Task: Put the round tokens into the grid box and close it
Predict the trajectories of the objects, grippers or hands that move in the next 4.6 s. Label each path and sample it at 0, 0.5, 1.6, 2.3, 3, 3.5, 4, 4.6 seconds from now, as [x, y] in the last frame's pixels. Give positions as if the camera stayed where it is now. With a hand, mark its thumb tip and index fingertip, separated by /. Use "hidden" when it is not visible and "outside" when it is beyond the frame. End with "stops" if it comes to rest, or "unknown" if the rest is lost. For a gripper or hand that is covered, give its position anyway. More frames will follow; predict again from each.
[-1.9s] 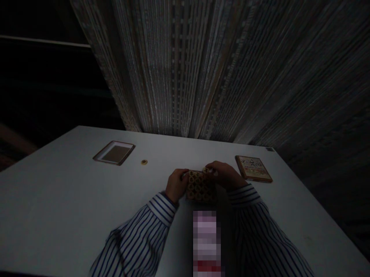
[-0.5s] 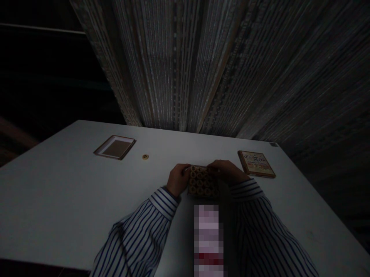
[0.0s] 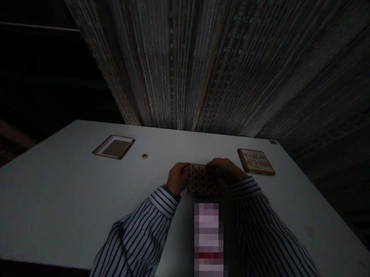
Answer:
left hand: [189, 168]/[191, 165] [189, 168]/[191, 165] [188, 168]/[189, 165] [188, 169]/[189, 165] [165, 163]/[166, 157] [140, 161]/[138, 154] [142, 158]/[144, 158] [144, 155]/[145, 153]
right hand: [210, 170]/[206, 168] [209, 170]/[206, 169] [215, 166]/[212, 166] [214, 166]/[212, 168] [200, 154]/[198, 152] [162, 156]/[160, 154] [146, 158]/[148, 158] [148, 153]/[147, 155]

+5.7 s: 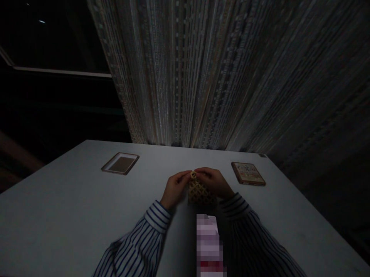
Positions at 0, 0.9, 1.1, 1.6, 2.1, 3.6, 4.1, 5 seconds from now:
round wooden chess token: [194, 175] [206, 181] [205, 182] hidden hidden hidden hidden hidden
left hand: [191, 175]/[193, 173] [205, 181]/[207, 181] [205, 181]/[207, 181] [203, 181]/[205, 180] [202, 226]/[203, 188] [189, 182]/[189, 179] stops
right hand: [196, 174]/[193, 173] [207, 181]/[207, 180] [208, 179]/[207, 181] [207, 186]/[204, 179] [214, 183]/[213, 177] [210, 183]/[210, 179] stops

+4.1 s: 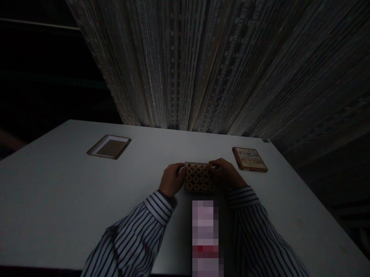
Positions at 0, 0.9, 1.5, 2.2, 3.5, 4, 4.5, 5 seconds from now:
grid box of round tokens: [199, 177] [199, 177] [199, 177] [199, 177] [199, 177] [196, 174] [195, 173] [194, 169]
left hand: [186, 167]/[186, 165] [186, 168]/[188, 167] [186, 169]/[188, 167] [186, 168]/[188, 168] [187, 191]/[188, 178] [184, 188]/[185, 175] [182, 187]/[183, 174] [174, 188]/[175, 188]
right hand: [210, 169]/[208, 164] [211, 169]/[208, 166] [211, 169]/[208, 167] [211, 168]/[208, 167] [215, 181]/[208, 175] [213, 179]/[204, 172] [211, 178]/[205, 172] [217, 175]/[214, 176]

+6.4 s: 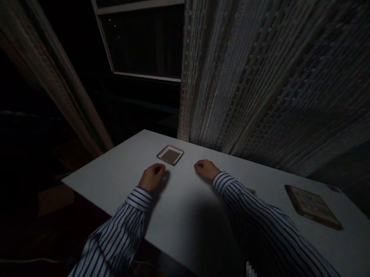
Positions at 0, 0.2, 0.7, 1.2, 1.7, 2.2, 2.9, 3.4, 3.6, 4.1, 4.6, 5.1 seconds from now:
square printed box lid: [170, 155] [170, 155] [170, 155] [171, 154] [171, 152] [182, 150] [208, 154] [230, 164] [237, 170] [246, 175] [246, 178] [248, 178]
left hand: [165, 168]/[166, 169] [157, 161]/[158, 160] [157, 154]/[156, 153] [158, 154]/[160, 155] [158, 152]/[159, 152] [169, 150]/[170, 150] [194, 156]/[194, 156] [217, 167]/[216, 164] [225, 173]/[224, 168] [232, 179]/[229, 172] [231, 182]/[228, 175] [232, 183]/[230, 177]
right hand: [197, 168]/[194, 170] [187, 166]/[185, 166] [178, 158]/[178, 164] [177, 159]/[177, 162] [180, 156]/[178, 160] [193, 155]/[190, 157] [223, 162]/[217, 162] [250, 175]/[243, 172] [258, 181]/[251, 178] [270, 192]/[262, 183] [267, 196]/[261, 186] [270, 196]/[265, 187]

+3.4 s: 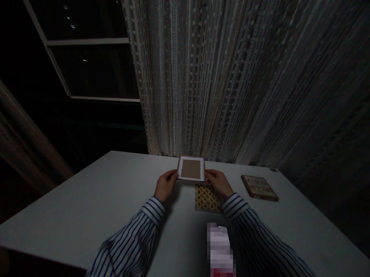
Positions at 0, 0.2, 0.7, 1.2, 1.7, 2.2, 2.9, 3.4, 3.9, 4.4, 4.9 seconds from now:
square printed box lid: [191, 168] [198, 172] [206, 175] [207, 177] [208, 177] [204, 178] [203, 186] [204, 187] [204, 187] [203, 187] [204, 183]
left hand: [177, 174]/[179, 171] [185, 177]/[186, 173] [192, 181]/[191, 176] [193, 184]/[192, 179] [194, 185]/[193, 180] [186, 179]/[187, 175] [185, 179]/[191, 180] [187, 182]/[192, 185] [186, 184]/[190, 185] [188, 182]/[188, 179] [187, 183]/[184, 174]
right hand: [205, 174]/[201, 172] [212, 178]/[208, 176] [220, 184]/[217, 178] [221, 188]/[218, 181] [222, 188]/[220, 181] [221, 191]/[218, 183] [222, 194]/[217, 187] [223, 194]/[218, 187] [223, 193]/[220, 183] stops

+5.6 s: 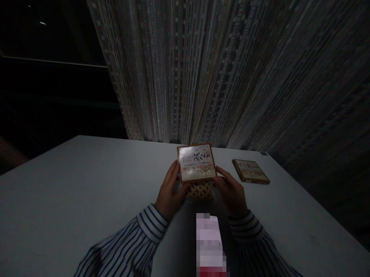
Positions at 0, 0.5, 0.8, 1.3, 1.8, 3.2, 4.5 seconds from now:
square printed box lid: [197, 163] [195, 165] [198, 170] [199, 177] [198, 180] [198, 183] [197, 184]
left hand: [188, 184]/[182, 163] [184, 183]/[182, 167] [186, 187]/[186, 171] [188, 192]/[188, 177] [188, 193]/[189, 179] [187, 199]/[189, 183] [187, 196]/[188, 183]
right hand: [215, 179]/[214, 167] [211, 185]/[210, 170] [214, 190]/[211, 176] [214, 194]/[211, 182] [213, 196]/[210, 185] [213, 199]/[208, 189] [211, 195]/[205, 189]

